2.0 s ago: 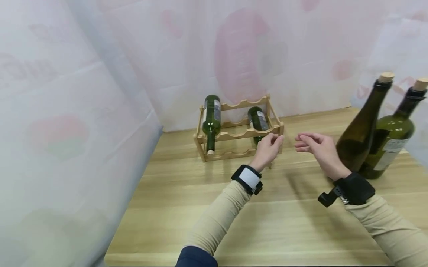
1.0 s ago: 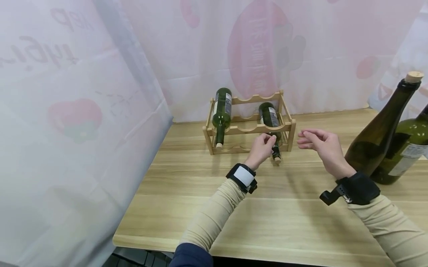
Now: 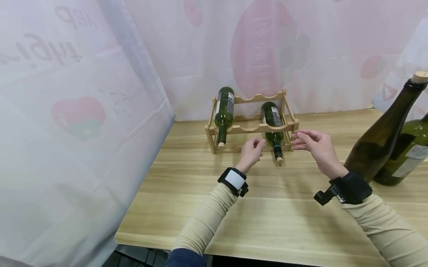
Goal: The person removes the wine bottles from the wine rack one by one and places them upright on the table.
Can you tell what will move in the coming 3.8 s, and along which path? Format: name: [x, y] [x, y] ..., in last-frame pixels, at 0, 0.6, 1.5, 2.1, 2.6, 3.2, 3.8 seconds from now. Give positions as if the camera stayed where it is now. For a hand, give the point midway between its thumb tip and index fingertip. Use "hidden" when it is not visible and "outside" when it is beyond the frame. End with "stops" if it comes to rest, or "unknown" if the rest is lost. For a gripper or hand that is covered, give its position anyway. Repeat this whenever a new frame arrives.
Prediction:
left hand: [258, 142] [251, 145] [238, 149] [228, 148] [225, 138] [222, 132] [221, 131]
right hand: [290, 133] [279, 135] [278, 135] [278, 135] [280, 135] [283, 136] [284, 137]

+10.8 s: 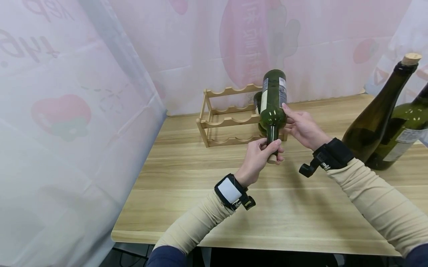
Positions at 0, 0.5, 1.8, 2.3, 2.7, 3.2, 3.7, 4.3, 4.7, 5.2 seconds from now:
green wine bottle with white label: [274, 108] [278, 108] [292, 109] [299, 110] [301, 108] [309, 107] [307, 113] [309, 115] [312, 115] [313, 118]
left hand: [275, 143] [279, 144] [289, 144] [292, 140] [293, 137] [295, 135] [282, 129] [293, 123] [297, 128] [300, 131]
right hand: [274, 110] [279, 109] [292, 111] [304, 107] [285, 121] [285, 122] [295, 120] [295, 115] [304, 104] [311, 90]

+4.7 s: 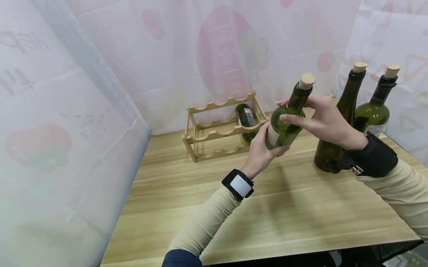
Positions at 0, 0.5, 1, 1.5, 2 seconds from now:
green wine bottle with white label: [286, 122] [287, 124] [291, 124] [300, 126] hidden
left hand: [275, 134] [279, 136] [283, 136] [292, 139] unknown
right hand: [276, 112] [282, 99] [284, 95] [293, 97] unknown

